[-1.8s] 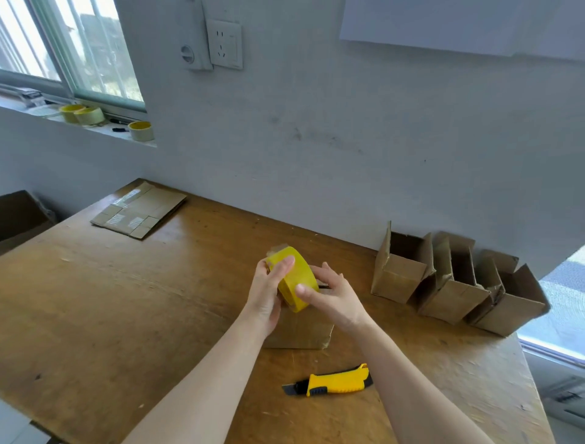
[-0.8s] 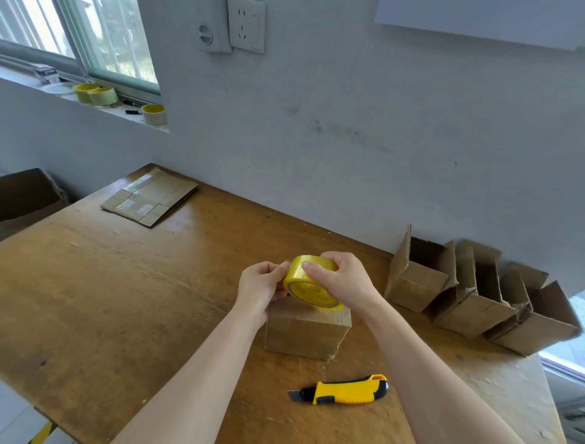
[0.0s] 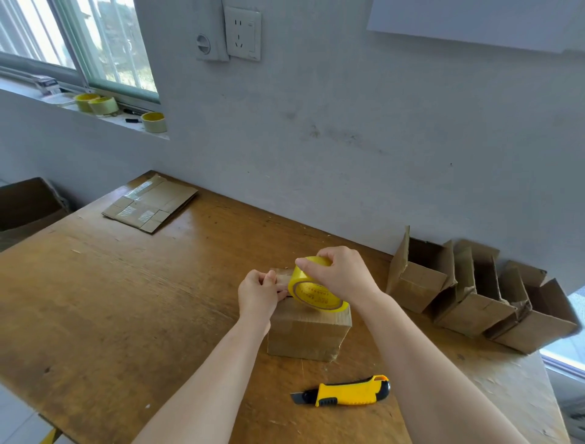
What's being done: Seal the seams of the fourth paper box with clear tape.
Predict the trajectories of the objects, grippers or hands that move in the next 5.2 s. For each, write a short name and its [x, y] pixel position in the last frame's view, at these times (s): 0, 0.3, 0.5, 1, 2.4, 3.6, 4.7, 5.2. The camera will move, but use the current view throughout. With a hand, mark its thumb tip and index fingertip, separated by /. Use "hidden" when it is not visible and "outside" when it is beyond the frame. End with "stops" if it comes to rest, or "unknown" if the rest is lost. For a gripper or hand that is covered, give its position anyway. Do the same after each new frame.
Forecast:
yellow tape roll: [317, 285] [324, 285] [320, 287] [318, 286] [305, 288] [308, 284] [364, 306] [368, 325]
left hand: [270, 272]/[275, 281] [274, 269]/[277, 282] [270, 271]/[271, 284] [252, 279]/[257, 291] [257, 284]/[260, 294] [273, 274]/[280, 276] [279, 275]/[281, 287] [282, 276]/[281, 285]
right hand: [296, 256]/[318, 275] [303, 257]/[330, 275] [313, 253]/[335, 277] [290, 256]/[310, 260] [280, 265]/[299, 259] [288, 253]/[304, 261] [345, 271]/[362, 284] [349, 289]/[365, 295]

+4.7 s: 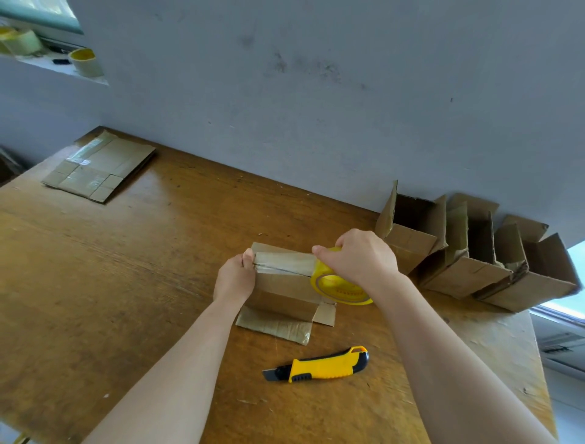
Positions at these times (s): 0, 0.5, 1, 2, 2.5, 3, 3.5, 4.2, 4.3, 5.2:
yellow tape roll: [340, 279] [345, 297] [344, 301] [247, 342] [242, 344] [244, 331] [242, 333] [231, 336] [229, 336] [220, 341]
yellow and black utility knife: [319, 367] [319, 367] [319, 367] [319, 367] [319, 367] [319, 367] [319, 367] [281, 312] [265, 311] [273, 289]
small brown cardboard box: [285, 291] [287, 289] [286, 289] [224, 274] [224, 272] [219, 266] stops
left hand: [245, 247]/[251, 259] [248, 248]/[250, 256] [264, 249]/[253, 262] [236, 262]/[221, 234] [242, 290]/[222, 234] [213, 269]/[196, 252] [230, 305]/[231, 304] [219, 306]/[222, 305] [218, 304]/[221, 304] [213, 304]/[215, 305]
right hand: [317, 241]/[339, 254] [323, 260]/[344, 263] [322, 263]/[341, 264] [229, 308]/[233, 331] [220, 317]/[229, 322] [231, 320]/[234, 313] [251, 346]/[260, 321] [271, 312]/[268, 293] [251, 309]/[253, 296] [258, 294]/[263, 298]

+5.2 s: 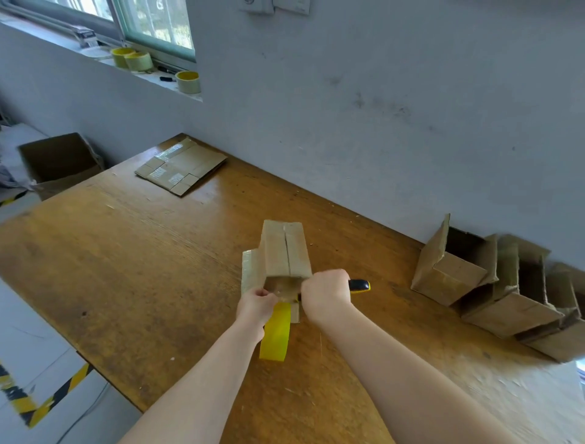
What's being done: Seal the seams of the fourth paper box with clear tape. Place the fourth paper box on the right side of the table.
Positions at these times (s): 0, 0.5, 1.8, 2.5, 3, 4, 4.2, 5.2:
yellow tape roll: [275, 330] [264, 332] [248, 343] stops
yellow and black utility knife: [334, 289] [330, 346] [323, 349] stops
small brown cardboard box: [282, 265] [282, 265] [276, 256] [276, 257] [277, 258] [274, 238] [277, 240] [298, 253]
left hand: [274, 296]/[276, 297] [270, 297]/[273, 301] [258, 287]/[254, 256] [269, 282]/[259, 238] [265, 272]/[261, 235] [254, 246]/[238, 224] [246, 254]/[232, 237] [268, 243]/[273, 237]
right hand: [318, 293]/[321, 298] [312, 347]/[321, 329] [285, 275]/[285, 251] [277, 284]/[281, 256] [290, 287]/[290, 248] [315, 247]/[305, 258] [298, 247]/[299, 251] [319, 257]/[329, 239]

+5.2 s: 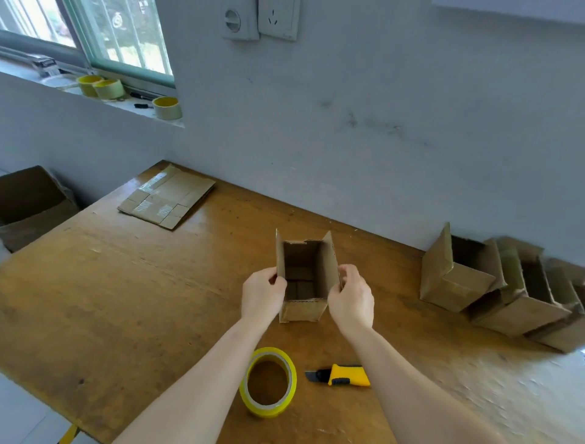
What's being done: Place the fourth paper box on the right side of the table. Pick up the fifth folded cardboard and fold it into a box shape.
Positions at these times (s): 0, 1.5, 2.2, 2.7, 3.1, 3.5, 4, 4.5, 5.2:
small brown cardboard box: [304, 276] [408, 254] stops
foldable brown cardboard box: [167, 196] [167, 196] [167, 196] [167, 196] [167, 196] [167, 196] [168, 196] [155, 219] [150, 251]
left hand: [280, 275]/[284, 267] [353, 265]/[342, 243] [123, 290]/[114, 272] [7, 275]/[7, 254] [56, 236]/[54, 229] [95, 216]/[96, 213] [130, 204]/[128, 194] [110, 219]/[114, 224] [77, 263]/[92, 262]
right hand: [335, 283]/[341, 263] [405, 269]/[425, 245] [199, 284]/[205, 249] [100, 269]/[110, 243] [130, 235]/[136, 222] [147, 224]/[161, 213] [160, 215]/[185, 207] [165, 223]/[179, 227] [167, 270]/[182, 265]

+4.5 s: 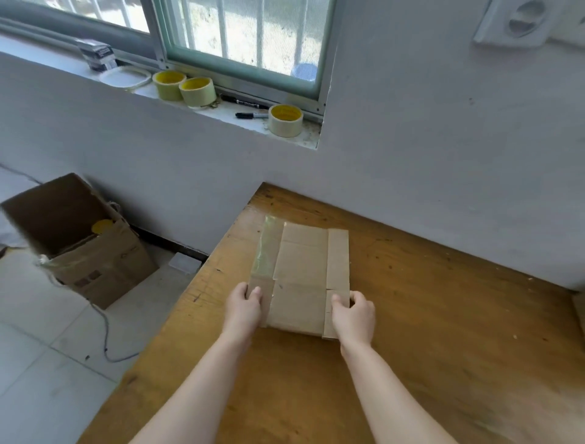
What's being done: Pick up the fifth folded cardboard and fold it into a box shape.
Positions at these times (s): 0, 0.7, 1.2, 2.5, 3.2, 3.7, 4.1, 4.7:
foldable brown cardboard box: [300, 277] [396, 374] outside outside outside outside outside outside
left hand: [257, 287]/[253, 287] [336, 425]/[339, 409] outside outside outside outside/[577, 363] outside outside
right hand: [338, 293]/[345, 293] [480, 433]/[480, 413] outside outside outside outside outside outside

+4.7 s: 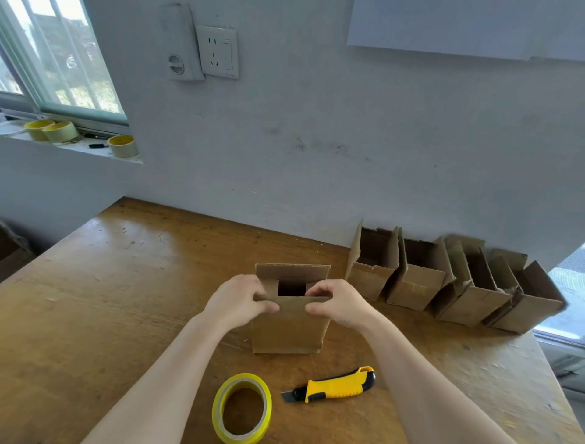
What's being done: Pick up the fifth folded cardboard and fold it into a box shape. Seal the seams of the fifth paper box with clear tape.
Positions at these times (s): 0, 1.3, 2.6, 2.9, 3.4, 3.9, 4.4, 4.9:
yellow tape roll: [242, 408] [242, 408] [287, 285] [299, 270] [297, 277] [295, 280] [293, 281] [291, 282]
left hand: [280, 303]/[270, 296] [282, 436]/[270, 372] [266, 248]/[274, 243] [260, 291]/[275, 281] [266, 263]/[274, 256] [268, 259]/[274, 266] [263, 263]/[269, 268] [262, 266]/[266, 273]
right hand: [300, 306]/[303, 294] [295, 300]/[301, 283] [288, 269]/[284, 280] [301, 246]/[297, 262] [294, 255]/[292, 271] [292, 258]/[290, 272] [287, 262]/[287, 278] [286, 264]/[284, 278]

